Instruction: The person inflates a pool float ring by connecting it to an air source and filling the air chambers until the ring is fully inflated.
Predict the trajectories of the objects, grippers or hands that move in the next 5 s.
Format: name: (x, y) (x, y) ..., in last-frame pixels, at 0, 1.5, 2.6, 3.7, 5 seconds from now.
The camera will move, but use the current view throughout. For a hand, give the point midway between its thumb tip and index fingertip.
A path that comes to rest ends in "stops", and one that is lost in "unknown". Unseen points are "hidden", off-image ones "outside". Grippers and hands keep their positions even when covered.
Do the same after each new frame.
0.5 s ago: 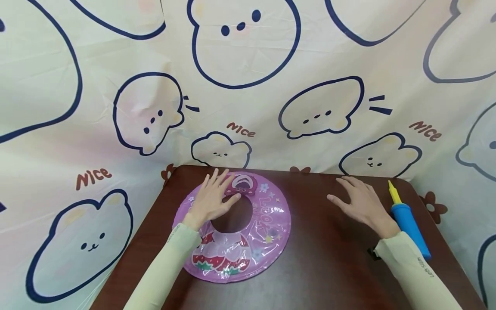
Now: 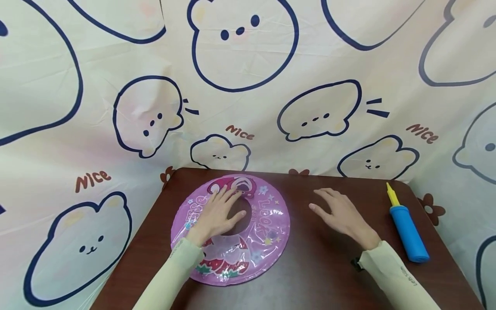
left hand: (238, 203) (256, 230) (265, 231) stops
right hand: (308, 199) (263, 234) (265, 220) (266, 217) (279, 217)

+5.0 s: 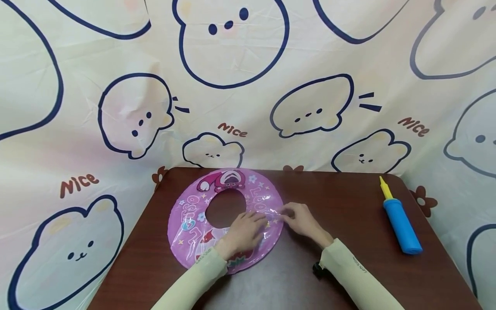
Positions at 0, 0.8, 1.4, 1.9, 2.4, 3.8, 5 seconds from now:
blue and yellow hand pump: (399, 216) (399, 216) (399, 216) (395, 215) (398, 216) (394, 213) (376, 207)
right hand: (274, 214) (317, 207) (357, 203) (382, 206) (394, 215) (389, 213) (366, 210)

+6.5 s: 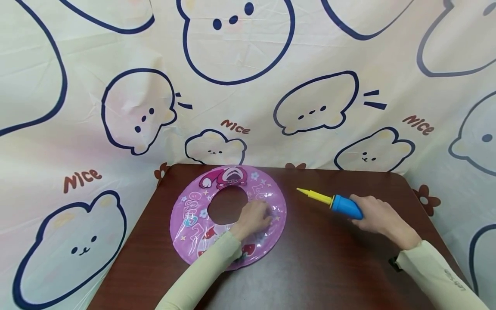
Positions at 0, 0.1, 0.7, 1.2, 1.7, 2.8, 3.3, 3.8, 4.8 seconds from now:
blue and yellow hand pump: (350, 208) (346, 207) (331, 214) (321, 213) (316, 210) (302, 198) (298, 198) (305, 200) (315, 208)
left hand: (267, 217) (267, 217) (267, 216) (268, 216) (269, 217) (269, 216) (268, 216) (269, 216) (286, 214)
right hand: (342, 213) (340, 213) (326, 217) (318, 216) (316, 210) (300, 197) (298, 196) (305, 199) (314, 208)

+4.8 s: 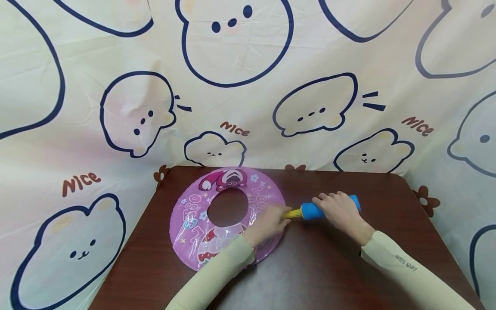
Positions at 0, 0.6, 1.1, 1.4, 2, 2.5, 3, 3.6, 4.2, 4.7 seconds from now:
blue and yellow hand pump: (315, 210) (316, 214) (340, 213) (350, 210) (327, 214) (344, 213) (335, 211) (323, 211) (348, 207) (319, 210)
right hand: (314, 209) (318, 214) (346, 212) (356, 210) (331, 212) (351, 211) (339, 209) (328, 209) (356, 205) (324, 207)

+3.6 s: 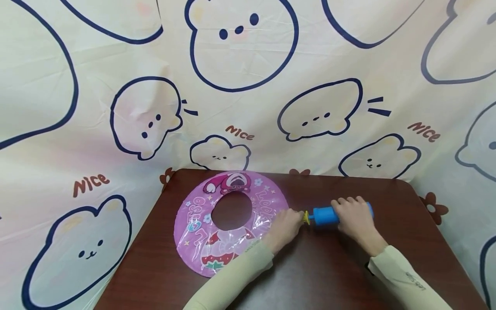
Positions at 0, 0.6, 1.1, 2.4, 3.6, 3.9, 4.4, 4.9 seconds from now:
blue and yellow hand pump: (327, 215) (353, 212) (323, 215) (329, 212) (341, 209) (323, 214) (351, 208) (342, 209)
right hand: (332, 213) (361, 210) (328, 212) (334, 209) (349, 208) (329, 211) (359, 206) (351, 204)

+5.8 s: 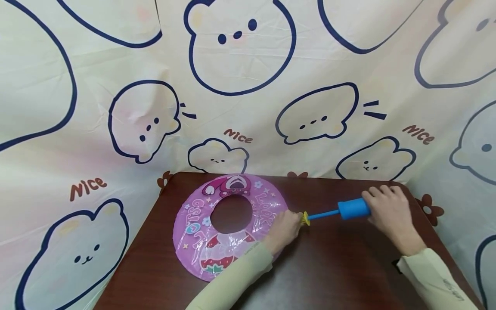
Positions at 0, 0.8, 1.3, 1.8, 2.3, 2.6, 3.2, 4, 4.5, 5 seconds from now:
blue and yellow hand pump: (352, 209) (323, 214) (343, 210) (356, 209) (322, 216) (323, 215) (357, 205) (318, 215) (361, 203) (334, 210)
right hand: (362, 206) (330, 210) (350, 206) (364, 205) (328, 212) (330, 211) (366, 202) (324, 210) (370, 201) (341, 206)

